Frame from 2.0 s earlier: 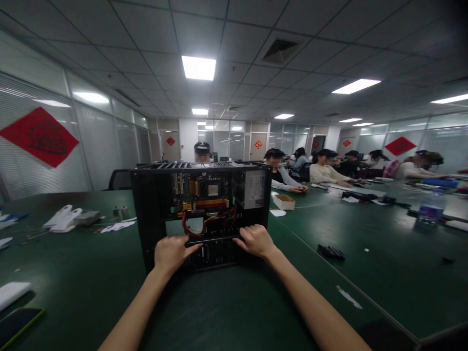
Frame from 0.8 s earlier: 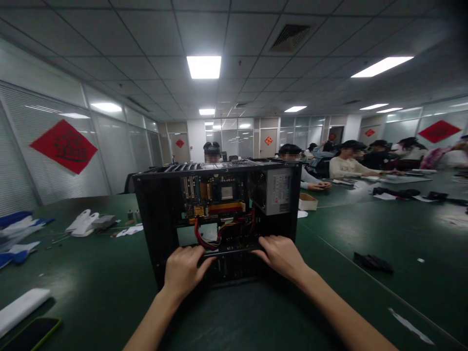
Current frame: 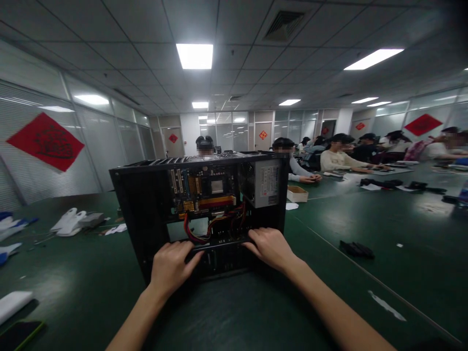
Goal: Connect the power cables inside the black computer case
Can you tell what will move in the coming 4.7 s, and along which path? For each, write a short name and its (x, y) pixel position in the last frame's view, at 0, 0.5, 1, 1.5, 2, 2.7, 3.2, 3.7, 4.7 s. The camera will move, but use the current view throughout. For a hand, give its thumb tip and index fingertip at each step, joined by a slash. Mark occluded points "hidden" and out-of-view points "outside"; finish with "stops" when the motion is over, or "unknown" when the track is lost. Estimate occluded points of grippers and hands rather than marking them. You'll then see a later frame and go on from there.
multicolored power cable bundle: (195, 234) (195, 234) (190, 230) (203, 211) (215, 205) (210, 220) (219, 222) (221, 226) (221, 228)
left hand: (199, 253)/(192, 251) (196, 252)/(192, 252) (194, 251)/(193, 253) (205, 225)/(194, 204) (210, 206)/(208, 193) (208, 209)/(215, 200) (209, 214)/(217, 206) (214, 217)/(218, 216) (212, 218)/(214, 217)
right hand: (244, 243)/(252, 241) (222, 239)/(227, 231) (190, 241)/(195, 238) (211, 204)/(218, 213) (214, 201)/(223, 214) (220, 205)/(212, 203) (234, 214)/(231, 214) (231, 217)/(230, 216) (229, 222)/(229, 221)

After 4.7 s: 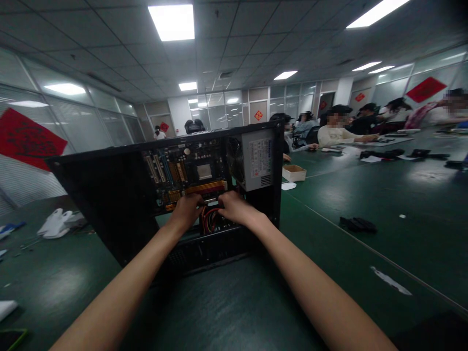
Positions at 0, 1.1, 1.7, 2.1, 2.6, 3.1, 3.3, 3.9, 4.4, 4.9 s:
left hand: (201, 207)/(204, 205) (201, 207)/(203, 206) (202, 206)/(204, 204) (201, 207)/(203, 204) (201, 206)/(202, 205) (201, 207)/(200, 207) (201, 207)/(201, 209) (203, 209)/(203, 214) stops
right hand: (220, 210)/(220, 208) (218, 213)/(218, 211) (219, 212)/(219, 210) (219, 212)/(219, 210) (219, 212)/(219, 210) (219, 211)/(219, 211) (218, 207)/(217, 208) (213, 204)/(211, 202) (214, 204)/(215, 204) (215, 203)/(215, 204)

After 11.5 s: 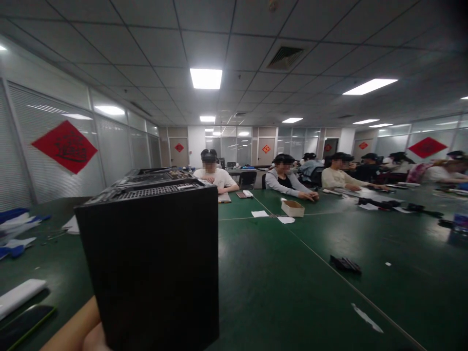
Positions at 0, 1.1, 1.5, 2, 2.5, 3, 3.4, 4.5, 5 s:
black computer case: hidden (182, 243) (195, 237) (204, 223) stops

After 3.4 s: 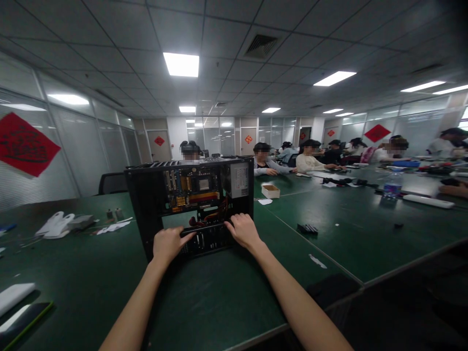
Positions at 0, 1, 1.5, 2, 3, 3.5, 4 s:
multicolored power cable bundle: (199, 219) (199, 219) (199, 219) (199, 219) (199, 219) (199, 219) (211, 216)
left hand: (194, 232)/(182, 235) (193, 233)/(183, 236) (193, 232)/(184, 236) (194, 232)/(183, 236) (192, 233)/(184, 235) (188, 226)/(186, 229) (196, 228)/(198, 226)
right hand: (227, 221)/(233, 223) (289, 300)/(288, 272) unknown

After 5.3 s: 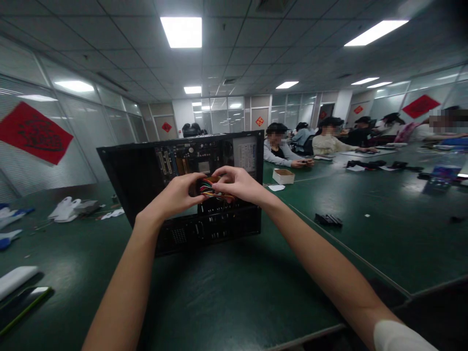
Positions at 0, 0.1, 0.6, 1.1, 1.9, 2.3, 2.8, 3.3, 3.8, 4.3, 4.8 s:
multicolored power cable bundle: (208, 189) (208, 189) (211, 198) (207, 199) stops
left hand: (207, 196)/(209, 177) (207, 194)/(208, 177) (205, 191)/(211, 178) (200, 192)/(203, 189) (201, 197)/(204, 195) stops
right hand: (211, 187)/(211, 180) (211, 187)/(209, 181) (214, 194)/(202, 187) (216, 190)/(214, 190) (214, 199)/(215, 197) (213, 195)/(211, 195) (210, 192)/(207, 191) (210, 196)/(210, 190) (210, 195)/(211, 189) (210, 192)/(209, 188) (210, 194)/(210, 191)

